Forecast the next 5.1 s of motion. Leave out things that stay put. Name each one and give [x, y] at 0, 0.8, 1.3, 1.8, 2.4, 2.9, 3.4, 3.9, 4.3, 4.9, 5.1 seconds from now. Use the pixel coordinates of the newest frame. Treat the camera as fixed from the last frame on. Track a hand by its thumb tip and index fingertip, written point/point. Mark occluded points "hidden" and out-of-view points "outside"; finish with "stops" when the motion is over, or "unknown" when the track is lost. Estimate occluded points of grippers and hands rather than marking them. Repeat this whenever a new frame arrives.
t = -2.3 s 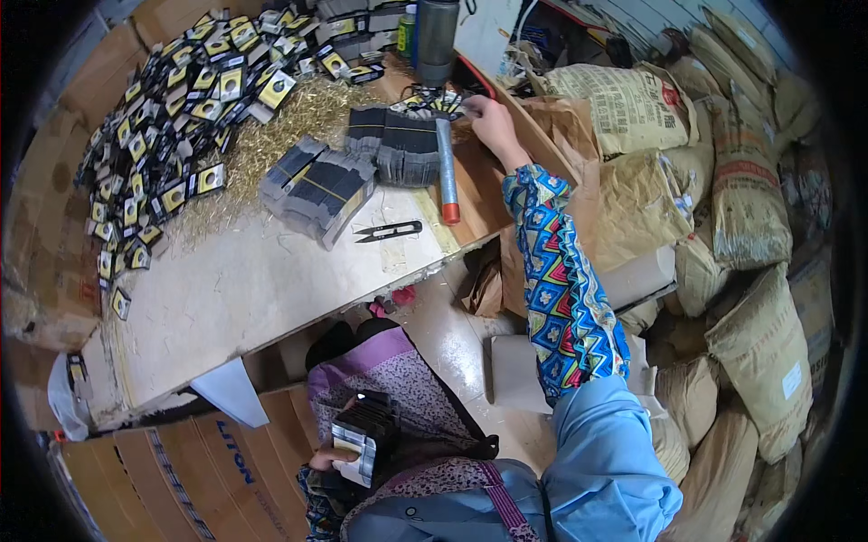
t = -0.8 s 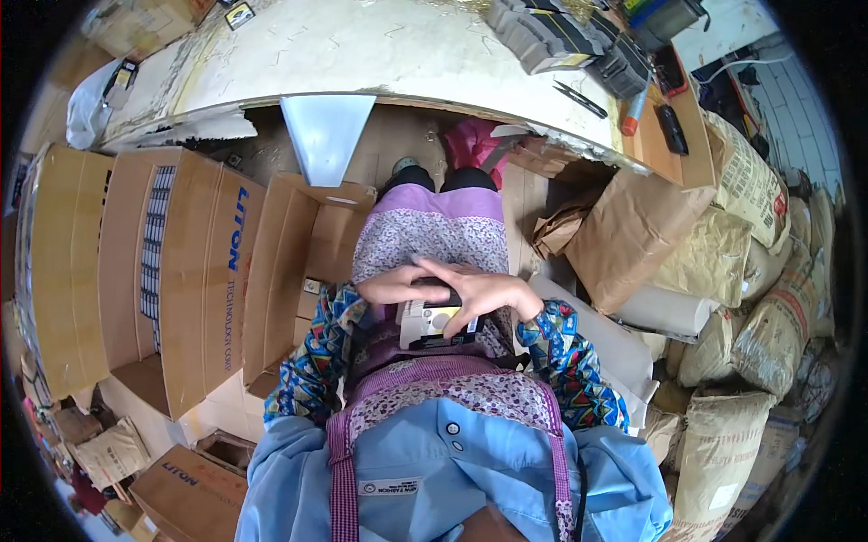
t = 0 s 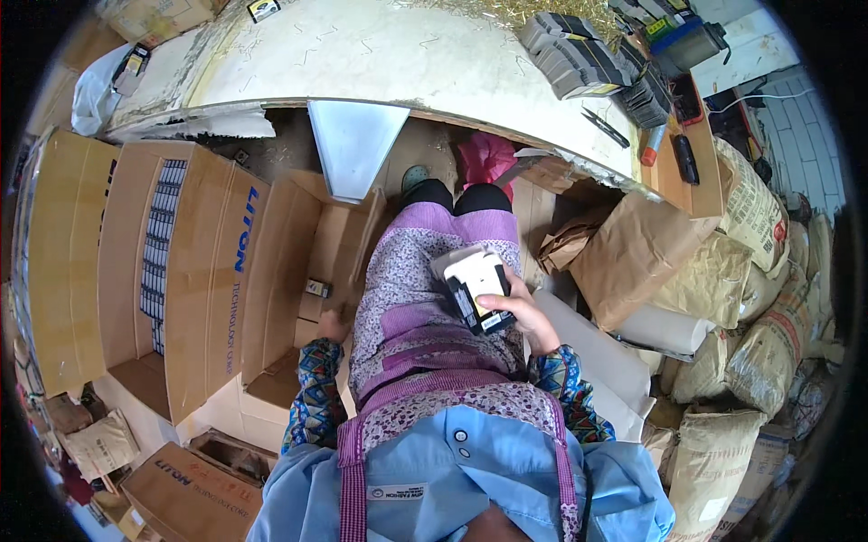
stack of flat black-and-yellow cartons: [476, 287] [462, 276] [460, 274] [478, 282] [467, 271] [462, 259] [467, 235] stops
small black-and-yellow carton: hidden hidden hidden hidden hidden [473, 284] [477, 269] [459, 274] [442, 252] [480, 267] [476, 266]
left hand: [351, 317]/[347, 304] [446, 269]/[423, 235] [458, 271]/[428, 222] [461, 276]/[446, 232] [453, 266]/[428, 230] [456, 281]/[433, 228] [473, 288]/[463, 240] [450, 251]/[442, 230] [452, 263]/[428, 229] [456, 264]/[451, 236] [467, 271]/[453, 231]
right hand: [481, 302]/[482, 259] [458, 307]/[476, 259] [449, 310]/[483, 259] [460, 318]/[490, 266] [466, 303]/[502, 259] [470, 291]/[484, 269] [481, 277]/[489, 261] [462, 286]/[471, 255] [476, 274]/[486, 253] [482, 260]/[501, 230] [480, 261]/[498, 229]

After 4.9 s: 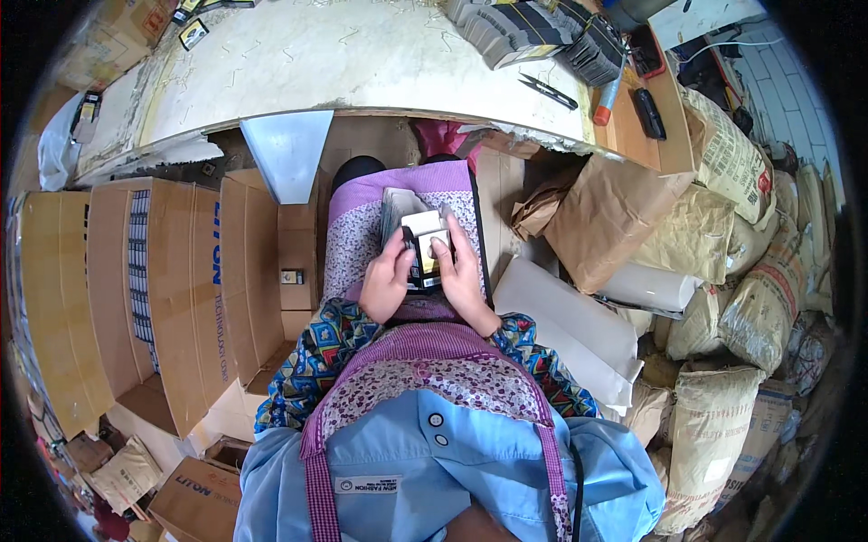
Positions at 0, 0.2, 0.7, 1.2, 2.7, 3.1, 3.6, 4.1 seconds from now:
small black-and-yellow carton: [427, 253] [423, 253] [422, 254] [426, 263] [297, 294] [297, 294] hidden hidden
small black-and-yellow carton: hidden hidden hidden hidden [421, 263] [419, 268] [358, 263] hidden
left hand: [408, 251]/[402, 224] [421, 256]/[402, 218] [411, 256]/[405, 218] [413, 259]/[413, 237] [410, 258]/[415, 235] [409, 258]/[413, 240] [355, 249]/[352, 232] [401, 241]/[401, 230]
right hand: [434, 244]/[450, 211] [431, 245]/[448, 210] [437, 244]/[446, 219] [438, 240]/[437, 227] [434, 244]/[431, 235] [434, 241]/[434, 236] [429, 255]/[432, 239] [413, 276]/[423, 215]

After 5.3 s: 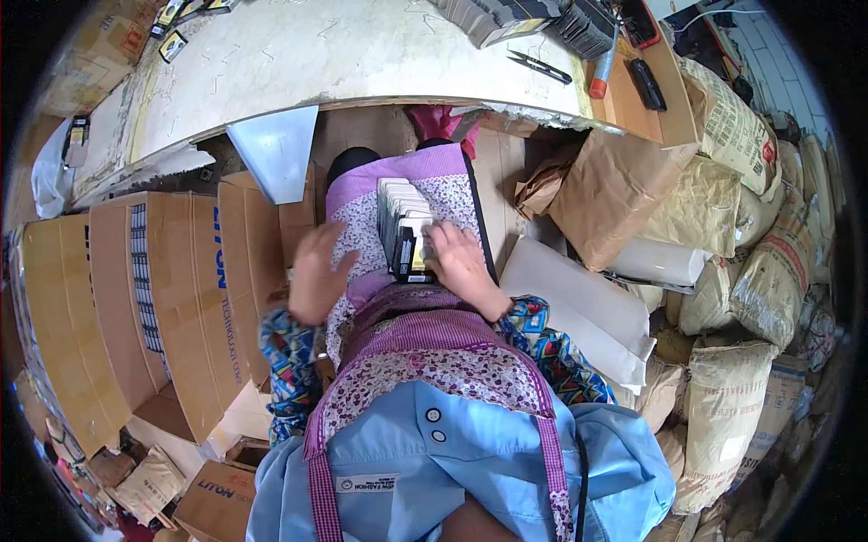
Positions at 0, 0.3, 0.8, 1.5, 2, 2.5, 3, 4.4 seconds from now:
stack of flat black-and-yellow cartons: [406, 230] [401, 209] [401, 209] [401, 209] [405, 219] [400, 205] stops
small black-and-yellow carton: [415, 251] [421, 245] [416, 255] [420, 260] [396, 259] hidden hidden hidden
small black-and-yellow carton: hidden hidden hidden hidden [426, 257] [412, 239] [419, 251] hidden
left hand: [351, 250]/[344, 228] [431, 265]/[410, 221] [406, 244]/[404, 224] [413, 253]/[410, 237] [386, 256]/[383, 238] [419, 248]/[406, 220] [406, 246]/[408, 227] [402, 242]/[405, 223]
right hand: [432, 255]/[431, 237] [419, 247]/[426, 237] [432, 232]/[423, 222] [431, 225]/[427, 222] [429, 246]/[428, 235] [421, 249]/[423, 236] [435, 226]/[429, 215] [427, 234]/[425, 219]

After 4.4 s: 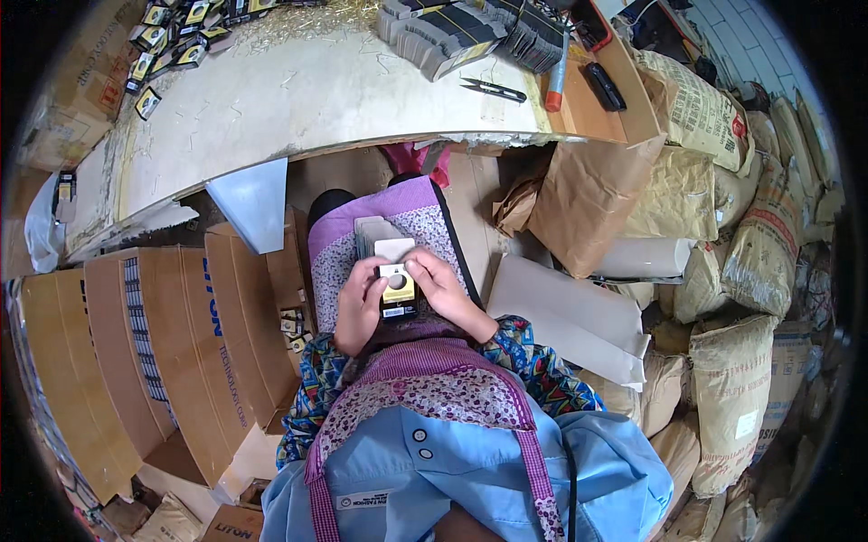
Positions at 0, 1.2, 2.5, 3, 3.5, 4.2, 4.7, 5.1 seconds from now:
stack of flat black-and-yellow cartons: [377, 241] [385, 260] [380, 250] [380, 250] [385, 264] [377, 247] stops
small black-and-yellow carton: [396, 286] [370, 296] hidden hidden hidden hidden hidden hidden
small black-and-yellow carton: hidden [403, 284] [398, 294] [392, 299] hidden hidden hidden hidden
left hand: [382, 279]/[383, 260] [359, 291]/[358, 275] [385, 282]/[385, 266] [378, 287]/[378, 268] [328, 289]/[323, 275] [394, 279]/[376, 249] [386, 278]/[385, 263] [385, 281]/[385, 266]
right hand: [405, 268]/[402, 254] [408, 281]/[409, 270] [409, 265]/[405, 262] [403, 283]/[395, 268] [417, 284]/[416, 272] [398, 277]/[397, 265] [407, 264]/[405, 249] [411, 274]/[407, 270]

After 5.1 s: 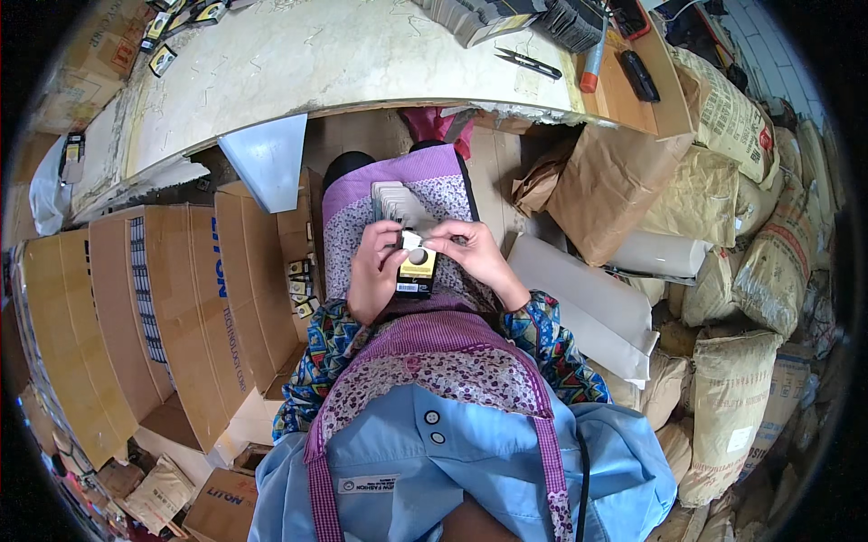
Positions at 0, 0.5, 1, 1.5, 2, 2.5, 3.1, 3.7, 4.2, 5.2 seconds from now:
small black-and-yellow carton: [415, 266] [322, 257] hidden hidden hidden hidden hidden hidden hidden hidden
small black-and-yellow carton: hidden [412, 243] [416, 253] [415, 260] [409, 266] hidden hidden hidden hidden hidden
small black-and-yellow carton: hidden hidden hidden hidden hidden [414, 246] [417, 257] [416, 267] hidden hidden
left hand: [401, 248]/[403, 233] [405, 259]/[394, 230] [402, 244]/[404, 224] [405, 249]/[407, 235] [401, 253]/[401, 235] [402, 264]/[392, 237] [405, 248]/[407, 232] [405, 250]/[406, 236] [411, 270]/[399, 230] [400, 245]/[400, 228]
right hand: [429, 243]/[425, 239] [423, 248]/[429, 232] [428, 235]/[421, 223] [426, 229]/[424, 221] [427, 247]/[422, 240] [425, 251]/[434, 238] [431, 236]/[423, 230] [428, 248]/[429, 243] [426, 240]/[430, 231] [425, 234]/[421, 228]

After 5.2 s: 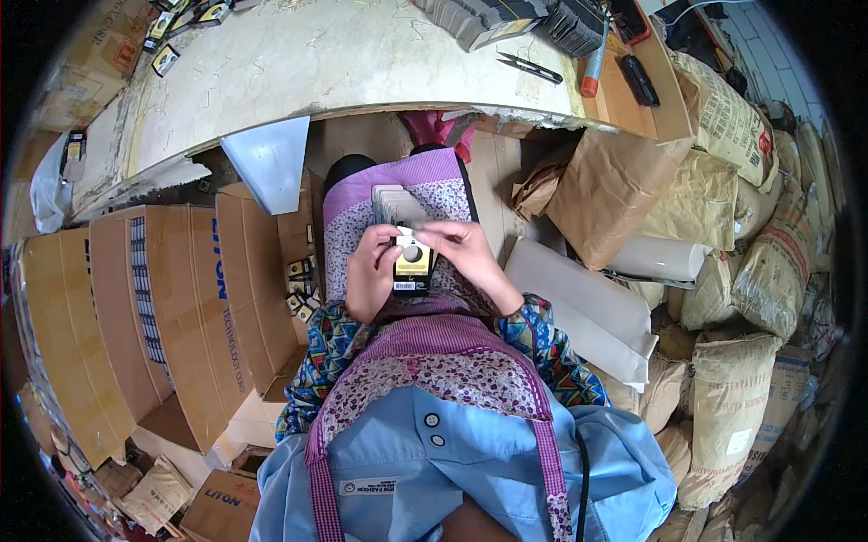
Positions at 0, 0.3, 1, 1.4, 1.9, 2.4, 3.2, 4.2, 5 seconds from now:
stack of flat black-and-yellow cartons: [397, 213] [405, 233] [395, 212] [395, 212] [395, 212] [405, 233] [394, 213] [398, 230] [395, 211]
small black-and-yellow carton: [412, 263] [340, 268] hidden hidden hidden hidden hidden hidden hidden
small black-and-yellow carton: hidden [414, 255] [415, 240] [417, 251] [419, 260] [367, 252] [292, 242] stops
left hand: [399, 248]/[399, 231] [347, 259]/[346, 243] [422, 251]/[399, 210] [401, 244]/[401, 221] [407, 252]/[405, 232] [352, 258]/[348, 241] [406, 248]/[408, 231] [376, 259]/[367, 235] [405, 245]/[407, 229]
right hand: [424, 237]/[420, 231] [423, 253]/[431, 234] [415, 246]/[415, 236] [430, 234]/[426, 222] [428, 228]/[425, 224] [429, 255]/[434, 241] [432, 233]/[430, 213] [430, 253]/[437, 243] [432, 230]/[433, 214]

